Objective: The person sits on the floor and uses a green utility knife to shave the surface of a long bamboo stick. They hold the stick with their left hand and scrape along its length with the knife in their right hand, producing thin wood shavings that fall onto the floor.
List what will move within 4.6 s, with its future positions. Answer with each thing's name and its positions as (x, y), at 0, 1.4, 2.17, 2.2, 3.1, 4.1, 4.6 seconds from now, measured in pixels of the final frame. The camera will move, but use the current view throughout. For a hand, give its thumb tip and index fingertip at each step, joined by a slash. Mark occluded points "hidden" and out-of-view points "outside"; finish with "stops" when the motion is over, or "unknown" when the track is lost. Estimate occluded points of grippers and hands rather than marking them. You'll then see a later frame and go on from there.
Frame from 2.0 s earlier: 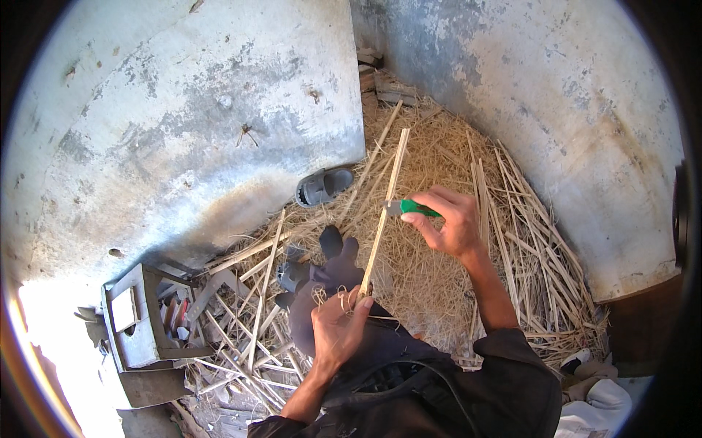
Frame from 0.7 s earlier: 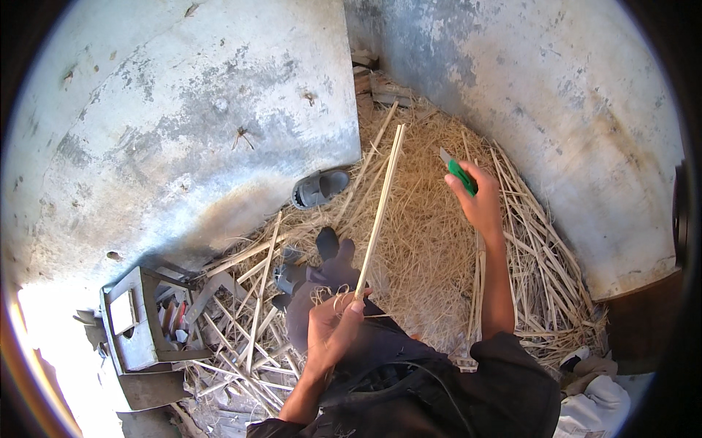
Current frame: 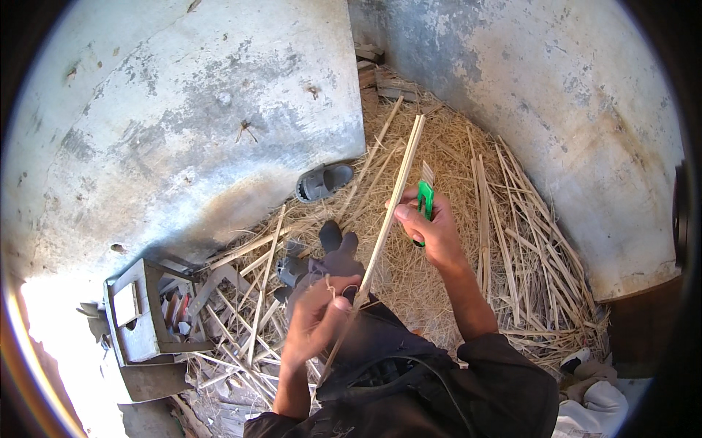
long bamboo stick: (384, 232) (408, 205) (406, 198) (406, 198) (403, 221) (382, 209) (387, 208)
green utility knife: (426, 197) (449, 195) (405, 266) (405, 266) (430, 226) (403, 264) (392, 266)
left hand: (339, 293)/(353, 283) (404, 277)/(395, 280) (394, 282)/(382, 269) (392, 282)/(380, 268) (383, 297)/(371, 284) (371, 286)/(361, 278) (371, 285)/(356, 277)
right hand: (396, 209)/(392, 206) (435, 208)/(425, 191) (391, 282)/(395, 247) (390, 283)/(396, 247) (416, 233)/(422, 209) (390, 278)/(398, 256) (380, 282)/(388, 257)

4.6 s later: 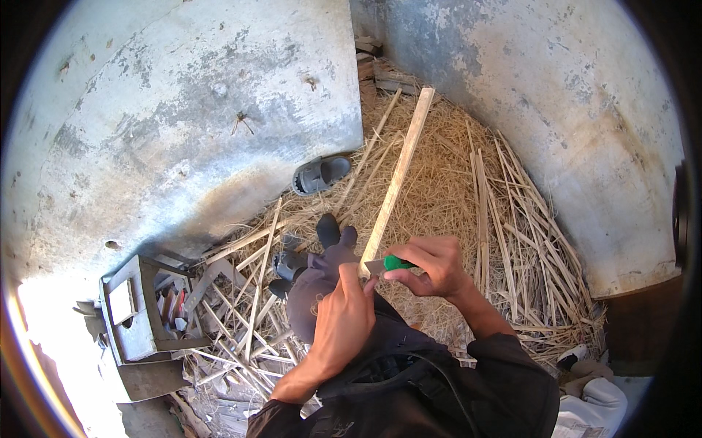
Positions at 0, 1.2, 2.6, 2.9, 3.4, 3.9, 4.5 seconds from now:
long bamboo stick: (389, 203) (386, 216) (396, 226) (398, 232) (396, 232) (395, 226) (390, 214)
green utility knife: (395, 263) (407, 243) (442, 211) (441, 214) (439, 209) (434, 217) (403, 263)
left hand: (372, 282)/(357, 274) (370, 291)/(353, 285) (377, 291)/(385, 303) (374, 288)/(392, 309) (377, 288)/(386, 280) (375, 279)/(381, 284) (369, 274)/(373, 282)
right hand: (383, 279)/(390, 254) (394, 255)/(404, 234) (423, 219)/(413, 203) (413, 229)/(398, 214) (403, 226)/(397, 214) (413, 228)/(407, 216) (392, 276)/(399, 254)

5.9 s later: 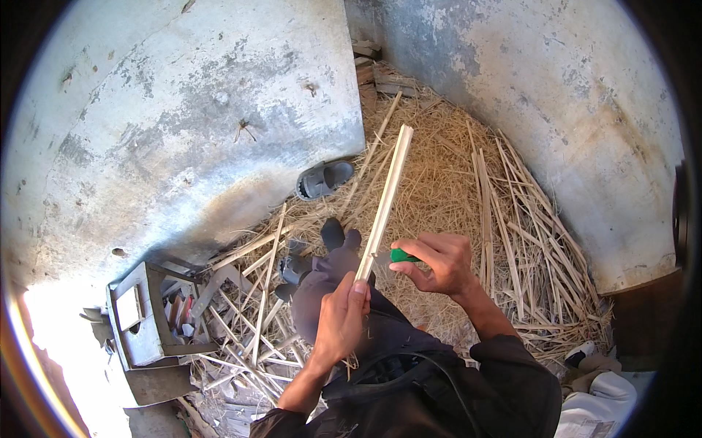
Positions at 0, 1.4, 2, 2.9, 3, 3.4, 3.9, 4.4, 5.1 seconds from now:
long bamboo stick: (380, 222) (381, 215) (382, 221) (379, 223) (379, 224) (377, 228) (384, 255) (386, 246) (384, 230)
green utility knife: (400, 256) (392, 260) (394, 260) (392, 258) (392, 258) (394, 256) (477, 162) (430, 224) (419, 219)
left hand: (359, 280)/(364, 299) (365, 280)/(364, 284) (366, 283)/(362, 289) (363, 286)/(360, 292) (362, 287)/(360, 293) (362, 290)/(360, 297) (362, 313)/(362, 322) (359, 297)/(367, 318) (372, 291)/(373, 273)
right hand: (389, 267)/(399, 248) (379, 275)/(386, 249) (381, 272)/(390, 249) (380, 269)/(389, 248) (380, 270)/(390, 249) (382, 267)/(390, 247) (474, 168)/(463, 167) (406, 237)/(393, 223) (396, 230)/(389, 220)

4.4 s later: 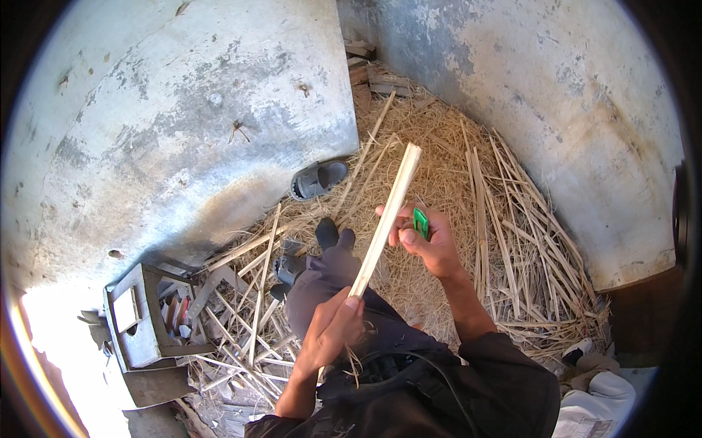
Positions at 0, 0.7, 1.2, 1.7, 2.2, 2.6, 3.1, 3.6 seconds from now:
long bamboo stick: (377, 244) (375, 229) (372, 220) (368, 221) (405, 262) (358, 229) (372, 221) (372, 221)
green utility knife: (421, 222) (410, 217) (390, 259) (387, 258) (467, 179) (412, 240) (379, 268) (381, 263)
left hand: (351, 295)/(360, 316) (364, 289)/(365, 271) (358, 281)/(353, 260) (354, 283)/(348, 261) (377, 314)/(372, 293) (345, 289)/(337, 269) (352, 285)/(344, 262) (354, 280)/(351, 261)
right hand: (397, 235)/(384, 221) (386, 228)/(380, 219) (374, 276)/(378, 248) (372, 271)/(377, 245) (445, 175)/(447, 169) (396, 251)/(403, 229) (367, 283)/(376, 258) (368, 275)/(381, 254)

